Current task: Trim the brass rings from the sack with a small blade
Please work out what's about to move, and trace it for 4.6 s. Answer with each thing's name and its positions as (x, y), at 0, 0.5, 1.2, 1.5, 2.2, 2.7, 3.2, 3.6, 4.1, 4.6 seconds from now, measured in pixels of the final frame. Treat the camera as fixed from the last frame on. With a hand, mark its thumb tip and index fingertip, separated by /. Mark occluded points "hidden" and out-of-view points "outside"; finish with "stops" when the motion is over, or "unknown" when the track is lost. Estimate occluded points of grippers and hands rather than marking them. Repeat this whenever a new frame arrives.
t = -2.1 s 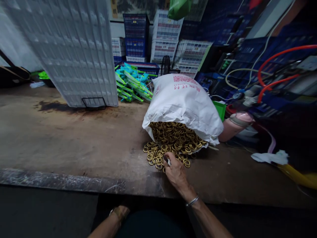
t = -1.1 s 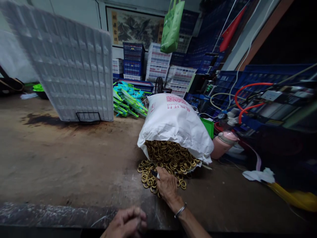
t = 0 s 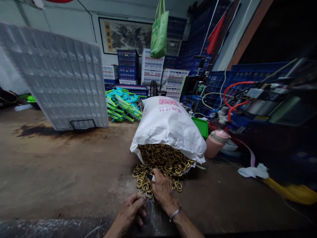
small blade with white-wrapped handle: (152, 178) (157, 183) (158, 190) (155, 194) (148, 203) (149, 204) (148, 188) (145, 188) (137, 192) (150, 188)
brass ring: hidden hidden (148, 192) (145, 198) (141, 200) (142, 204) (129, 210) (125, 218) (120, 223) hidden
left hand: (146, 198)/(145, 201) (147, 184)/(146, 182) (150, 193)/(150, 199) (146, 198)/(145, 206) (141, 199)/(141, 206) (141, 208)/(141, 217) (132, 204)/(133, 208) (127, 199)/(127, 207) (127, 199)/(126, 206) (136, 195)/(136, 192)
right hand: (157, 181)/(152, 174) (155, 183)/(150, 180) (150, 187)/(151, 198) (147, 190)/(146, 198) (154, 210)/(144, 203) (152, 209)/(144, 207) (153, 193)/(147, 186) (150, 191)/(146, 188) (142, 196)/(138, 184) (141, 186)/(140, 193)

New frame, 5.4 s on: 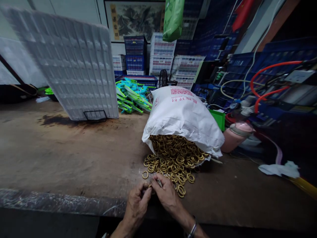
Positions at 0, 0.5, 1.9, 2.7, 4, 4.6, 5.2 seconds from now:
small blade with white-wrapped handle: (159, 182) (161, 185) (152, 189) (159, 183) (157, 189) (153, 187) (144, 176)
brass ring: (149, 186) (151, 189) (132, 192) hidden hidden hidden hidden
brass ring: hidden hidden hidden (151, 190) (149, 191) (146, 197) hidden
left hand: (152, 188)/(152, 192) (149, 185)/(149, 191) (133, 183)/(134, 186) (152, 189)/(153, 196) (147, 189)/(148, 196) (144, 194)/(144, 205) (131, 189)/(135, 188)
right hand: (152, 179)/(154, 187) (155, 183)/(153, 187) (157, 194)/(152, 187) (152, 182)/(153, 192) (155, 191)/(152, 194) (159, 195)/(152, 192) (149, 179)/(146, 172)

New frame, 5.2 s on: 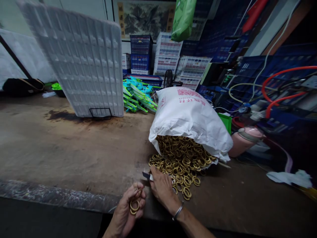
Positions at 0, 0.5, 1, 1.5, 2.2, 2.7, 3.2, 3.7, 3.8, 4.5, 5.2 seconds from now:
small blade with white-wrapped handle: (149, 176) (159, 177) (161, 181) (157, 191) (160, 174) (156, 172) (160, 180) (161, 182) (161, 181) (154, 190) (155, 174)
brass ring: hidden (152, 182) (152, 187) (150, 189) hidden hidden hidden hidden hidden hidden hidden
brass ring: hidden hidden hidden hidden hidden hidden (153, 187) (152, 188) (152, 187) (149, 190) (147, 195)
handful of brass rings: (134, 205) (138, 194) (141, 195) (141, 199) (142, 205) (139, 203) (140, 192) (141, 195) (142, 197) (146, 204) (141, 209)
left hand: (138, 188)/(141, 188) (148, 188)/(147, 187) (153, 188)/(151, 193) (153, 186)/(150, 191) (148, 188)/(151, 199) (142, 185)/(144, 191) (151, 184)/(150, 181) (154, 187)/(152, 193) (153, 187)/(151, 194) (151, 188)/(149, 195) (145, 187)/(148, 195)
right hand: (154, 180)/(151, 172) (154, 178)/(152, 179) (152, 183)/(154, 188) (161, 194)/(154, 192) (166, 179)/(160, 173) (162, 175)/(157, 172) (155, 184)/(156, 185) (154, 182)/(156, 193) (153, 183)/(155, 193) (160, 197)/(152, 193) (161, 178)/(156, 171)

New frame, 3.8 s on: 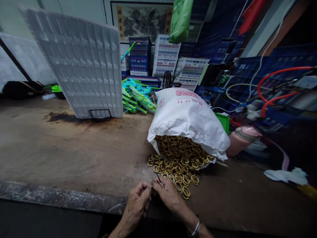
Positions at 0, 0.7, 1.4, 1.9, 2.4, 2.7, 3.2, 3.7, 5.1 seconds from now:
small blade with white-wrapped handle: (160, 180) (154, 190) (154, 174) (157, 173) (165, 177) (161, 178) (161, 180) (154, 188) (169, 174)
brass ring: (151, 186) (148, 189) (146, 194) hidden hidden hidden hidden hidden hidden
handful of brass rings: (141, 196) (146, 203) (140, 208) (139, 202) (140, 196) (141, 192) hidden hidden (144, 202)
left hand: (152, 186)/(151, 193) (150, 187)/(148, 195) (144, 186)/(147, 194) (142, 184)/(143, 192) (151, 181)/(151, 188) (152, 185)/(153, 190) (150, 184)/(149, 194) (150, 183)/(147, 192) (151, 184)/(149, 190)
right hand: (152, 182)/(154, 192) (160, 196)/(152, 193) (160, 177)/(156, 171) (161, 176)/(156, 174) (155, 179)/(157, 184) (153, 178)/(155, 185) (155, 179)/(155, 185) (161, 194)/(152, 189) (169, 177)/(167, 175)

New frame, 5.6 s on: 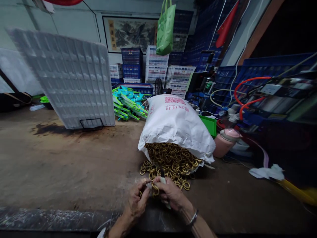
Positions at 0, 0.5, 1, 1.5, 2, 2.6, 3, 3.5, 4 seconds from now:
small blade with white-wrapped handle: (163, 177) (164, 178) (160, 183) (159, 189) (157, 193) (153, 200) (153, 190) (155, 191) (157, 191)
brass ring: (155, 190) (150, 186) (150, 190) (148, 195) (148, 197) (146, 199) (144, 202) hidden hidden
handful of brass rings: (141, 193) (139, 191) (140, 203) (142, 216) (142, 220) (140, 226) (138, 230) (135, 215) (140, 214)
left hand: (150, 189)/(152, 182) (149, 186)/(151, 187) (150, 188)/(150, 192) (147, 194)/(145, 197) (148, 196)/(147, 205) (146, 195)/(145, 205) (143, 201)/(143, 208) (140, 193)/(140, 201) (146, 195)/(144, 200)
right hand: (153, 184)/(155, 185) (156, 176)/(156, 182) (152, 183)/(153, 189) (151, 187)/(150, 192) (150, 193)/(151, 198) (159, 208)/(149, 200) (157, 197)/(152, 194) (145, 191)/(145, 199) (148, 192)/(150, 200)

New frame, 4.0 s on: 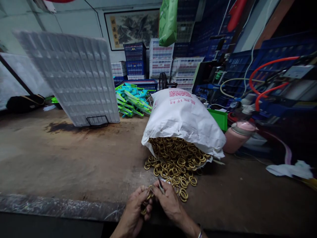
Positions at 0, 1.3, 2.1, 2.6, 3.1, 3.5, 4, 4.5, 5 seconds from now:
small blade with white-wrapped handle: (161, 186) (156, 201) (156, 173) (157, 169) (164, 170) (168, 174) (163, 183) (160, 182) (161, 181)
brass ring: (150, 190) (149, 194) (148, 204) hidden hidden hidden hidden hidden hidden
brass ring: hidden hidden hidden hidden hidden (156, 179) (153, 181) (151, 186) (151, 189)
handful of brass rings: (144, 208) (142, 210) (142, 217) (139, 215) (141, 213) (144, 186) (145, 199) (146, 203) (146, 211)
left hand: (150, 189)/(148, 194) (147, 191)/(147, 195) (149, 201)/(149, 197) (147, 195)/(144, 201) (149, 189)/(149, 193) (155, 179)/(154, 178) (151, 181)/(150, 185) (151, 185)/(149, 188) (150, 188)/(152, 196)
right hand: (152, 186)/(154, 194) (163, 204)/(154, 197) (164, 177)/(158, 169) (163, 171)/(159, 167) (165, 171)/(161, 169) (158, 174)/(159, 180) (154, 180)/(152, 176) (152, 181)/(152, 186) (153, 181)/(153, 189)

